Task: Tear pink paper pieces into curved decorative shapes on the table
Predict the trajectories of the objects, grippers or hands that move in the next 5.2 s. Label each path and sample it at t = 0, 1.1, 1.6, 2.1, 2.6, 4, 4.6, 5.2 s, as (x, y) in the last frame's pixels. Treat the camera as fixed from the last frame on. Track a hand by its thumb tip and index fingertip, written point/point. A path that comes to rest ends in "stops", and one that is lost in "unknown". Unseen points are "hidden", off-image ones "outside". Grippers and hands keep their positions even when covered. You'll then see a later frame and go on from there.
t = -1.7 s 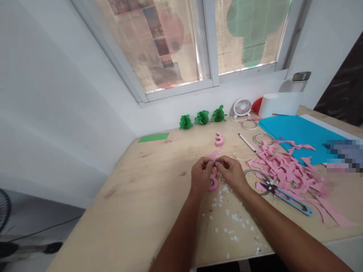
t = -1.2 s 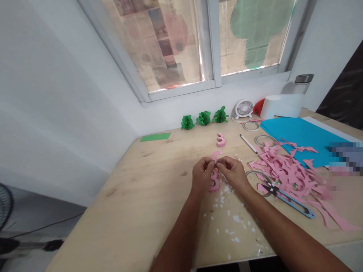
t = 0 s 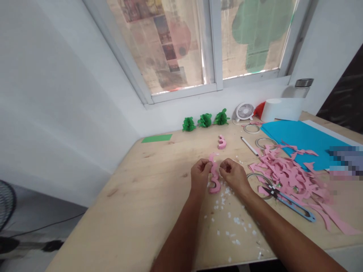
left hand: (212, 163)/(212, 167) (216, 165)/(216, 166) (215, 166)/(217, 167) (217, 166)/(219, 166) (217, 166)/(218, 166) (209, 161)/(210, 161) (203, 159)/(204, 158) (203, 159)/(204, 157)
right hand: (221, 169)/(221, 171) (219, 166)/(219, 170) (221, 166)/(218, 165) (221, 166)/(218, 164) (221, 166)/(217, 165) (222, 166)/(221, 169) (220, 167)/(224, 176) (214, 172)/(214, 175)

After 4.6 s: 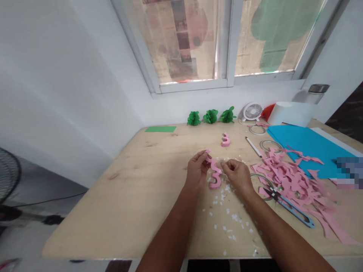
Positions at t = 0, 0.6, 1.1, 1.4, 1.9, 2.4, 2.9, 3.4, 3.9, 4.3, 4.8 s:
thin pink paper cutout shaped like a 3: (212, 159) (212, 161) (217, 155) (211, 153) (214, 152) (215, 152) (216, 152) (215, 154) stops
left hand: (208, 154)/(208, 153) (208, 154)/(209, 152) (221, 163)/(219, 165) (214, 159)/(213, 160) (216, 159)/(215, 160) (217, 160)/(216, 160) stops
right hand: (223, 164)/(226, 174) (217, 168)/(216, 171) (222, 164)/(220, 166) (226, 162)/(224, 161) (224, 164)/(222, 163) stops

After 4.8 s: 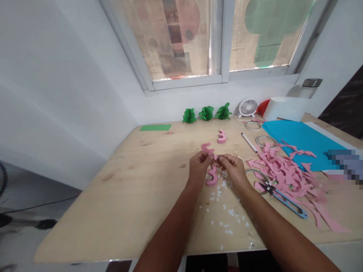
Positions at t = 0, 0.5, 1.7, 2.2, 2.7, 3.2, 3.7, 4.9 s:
thin pink paper cutout shaped like a 3: (209, 151) (209, 152) (219, 152) (222, 152) (213, 149) (218, 149) (217, 150) (205, 152)
left hand: (214, 156)/(213, 157) (215, 158)/(213, 156) (215, 160)/(218, 159) (215, 161)/(217, 159) (212, 159)/(213, 159) (217, 163)/(218, 163) (212, 159)/(215, 157) (204, 155)/(204, 156)
right hand: (219, 158)/(215, 159) (217, 160)/(217, 161) (219, 159)/(218, 161) (219, 161)/(217, 162) (220, 159)/(220, 161) (221, 157)/(221, 158) (220, 159)/(220, 160) (223, 159)/(223, 163)

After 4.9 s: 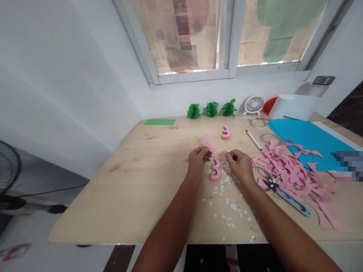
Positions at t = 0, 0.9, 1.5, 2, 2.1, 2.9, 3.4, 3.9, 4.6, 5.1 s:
thin pink paper cutout shaped like a 3: (210, 147) (212, 149) (211, 149) (212, 148) (212, 148) (211, 153) (211, 155) (210, 153) (215, 154) (220, 153)
left hand: (209, 150)/(209, 151) (212, 153)/(211, 154) (212, 153)/(211, 153) (212, 151)/(210, 152) (212, 151)/(210, 153) (210, 159)/(210, 160) (209, 160)/(209, 161) (210, 159)/(210, 161) (214, 162)/(216, 161) (214, 165)/(218, 160)
right hand: (227, 155)/(227, 159) (225, 167)/(216, 159) (227, 166)/(217, 158) (226, 167)/(218, 155) (226, 168)/(218, 155) (227, 168)/(217, 155) (225, 168)/(216, 159) (224, 161)/(219, 157) (218, 161)/(214, 158) (219, 159)/(218, 163)

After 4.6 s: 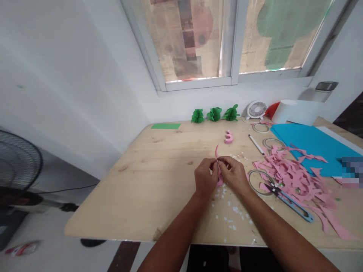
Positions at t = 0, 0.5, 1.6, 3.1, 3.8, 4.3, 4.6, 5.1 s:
thin pink paper cutout shaped like a 3: (217, 157) (222, 156) (223, 157) (218, 158) (216, 161) (217, 163) (219, 168) (216, 166)
left hand: (216, 165)/(218, 164) (216, 168)/(220, 163) (211, 170)/(213, 166) (216, 164)/(215, 166) (214, 162)/(212, 164) (213, 164)/(212, 166) (216, 170)/(215, 172) (215, 163)/(216, 164)
right hand: (220, 164)/(217, 161) (221, 162)/(220, 166) (223, 161)/(226, 166) (218, 162)/(223, 167) (215, 165)/(215, 166) (221, 162)/(220, 161) (227, 156)/(223, 154) (220, 165)/(220, 167)

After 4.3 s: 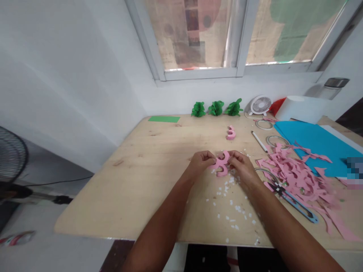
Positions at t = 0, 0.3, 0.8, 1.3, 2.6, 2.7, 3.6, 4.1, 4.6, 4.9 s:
left hand: (217, 161)/(215, 163) (219, 168)/(218, 170) (219, 160)/(220, 161) (223, 161)/(224, 164) (221, 165)/(220, 166) (221, 164)/(220, 166) (214, 175)/(221, 171) (214, 176)/(219, 173) stops
right hand: (226, 159)/(224, 158) (232, 153)/(227, 151) (223, 163)/(224, 165) (230, 157)/(227, 157) (226, 159)/(225, 163) (225, 159)/(226, 164) (225, 157)/(229, 163) (224, 159)/(225, 163) stops

